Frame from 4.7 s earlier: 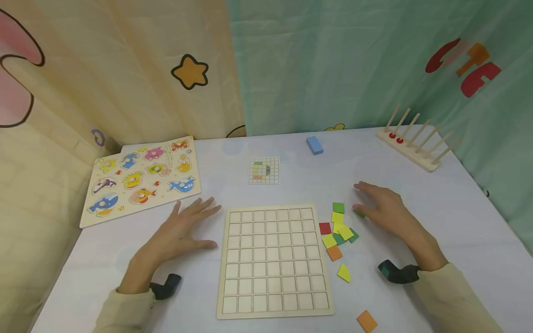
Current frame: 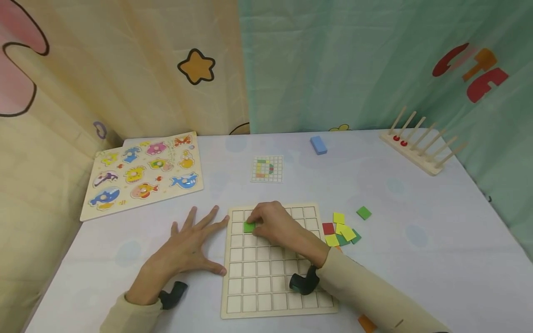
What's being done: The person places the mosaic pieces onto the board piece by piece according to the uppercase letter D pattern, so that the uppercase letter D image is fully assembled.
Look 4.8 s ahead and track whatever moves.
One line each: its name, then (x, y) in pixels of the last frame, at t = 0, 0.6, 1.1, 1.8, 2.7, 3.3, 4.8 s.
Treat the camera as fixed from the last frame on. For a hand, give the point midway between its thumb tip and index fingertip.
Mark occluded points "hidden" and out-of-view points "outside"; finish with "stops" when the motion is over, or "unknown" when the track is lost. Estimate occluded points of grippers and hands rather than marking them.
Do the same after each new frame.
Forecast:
light green square tile: (364, 213) (364, 213) (364, 213) (364, 213) (363, 212) (342, 204) (263, 226)
right hand: (247, 228) (248, 229) (279, 220) (347, 213) (366, 216) (343, 209) (260, 229)

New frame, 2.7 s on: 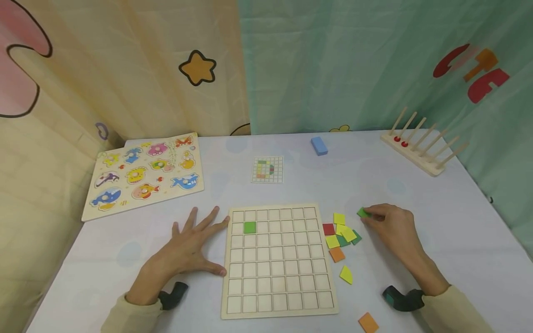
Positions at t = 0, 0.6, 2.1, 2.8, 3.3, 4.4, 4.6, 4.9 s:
light green square tile: (363, 213) (343, 205) (263, 226) stops
right hand: (366, 217) (343, 210) (261, 229) (259, 229) (261, 230) (334, 235) (340, 236) (347, 237)

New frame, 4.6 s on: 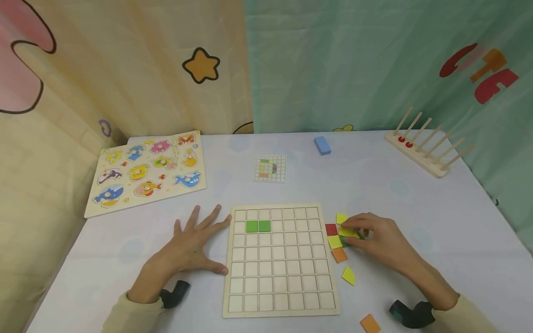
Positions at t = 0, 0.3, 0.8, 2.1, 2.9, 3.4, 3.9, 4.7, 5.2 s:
yellow square tile: (351, 233) (351, 235) (351, 231) (283, 225) (277, 225) stops
right hand: (343, 237) (350, 237) (351, 236) (280, 229) (274, 229) (278, 230) (304, 233) (360, 239) (348, 247)

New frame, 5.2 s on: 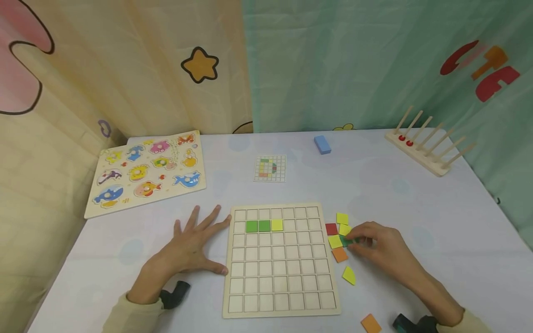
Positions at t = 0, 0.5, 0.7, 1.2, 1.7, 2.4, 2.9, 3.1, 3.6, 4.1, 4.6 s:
dark green quarter-circle tile: (346, 240) (346, 240) (346, 240) (347, 240) (348, 240) (321, 237) (298, 237) (294, 238) (290, 238) stops
right hand: (348, 246) (348, 242) (347, 242) (346, 245) (347, 244) (320, 241) (296, 241) (292, 242) (289, 244) (288, 245) (294, 242)

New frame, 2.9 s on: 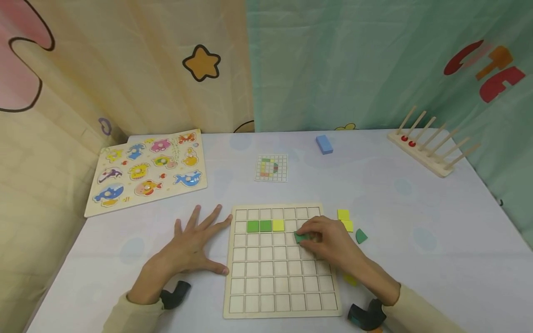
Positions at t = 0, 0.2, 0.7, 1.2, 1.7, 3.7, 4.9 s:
red square tile: (334, 229) (334, 229) (334, 229) (334, 229) hidden (335, 224) (321, 234)
right hand: (298, 241) (293, 243) (290, 244) (289, 245) (295, 243) (337, 229) (322, 240)

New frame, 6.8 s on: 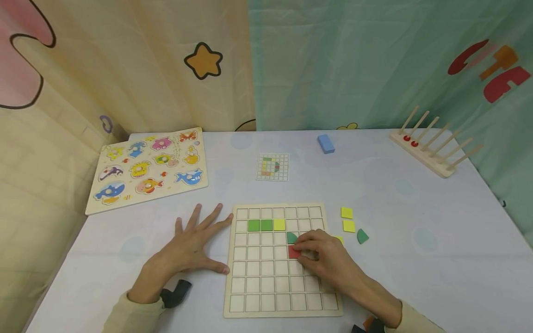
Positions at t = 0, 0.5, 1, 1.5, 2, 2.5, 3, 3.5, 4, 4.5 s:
right hand: (295, 257) (294, 256) (301, 255) (323, 251) (355, 245) (361, 242) (364, 243) (361, 244) (359, 246) (355, 248)

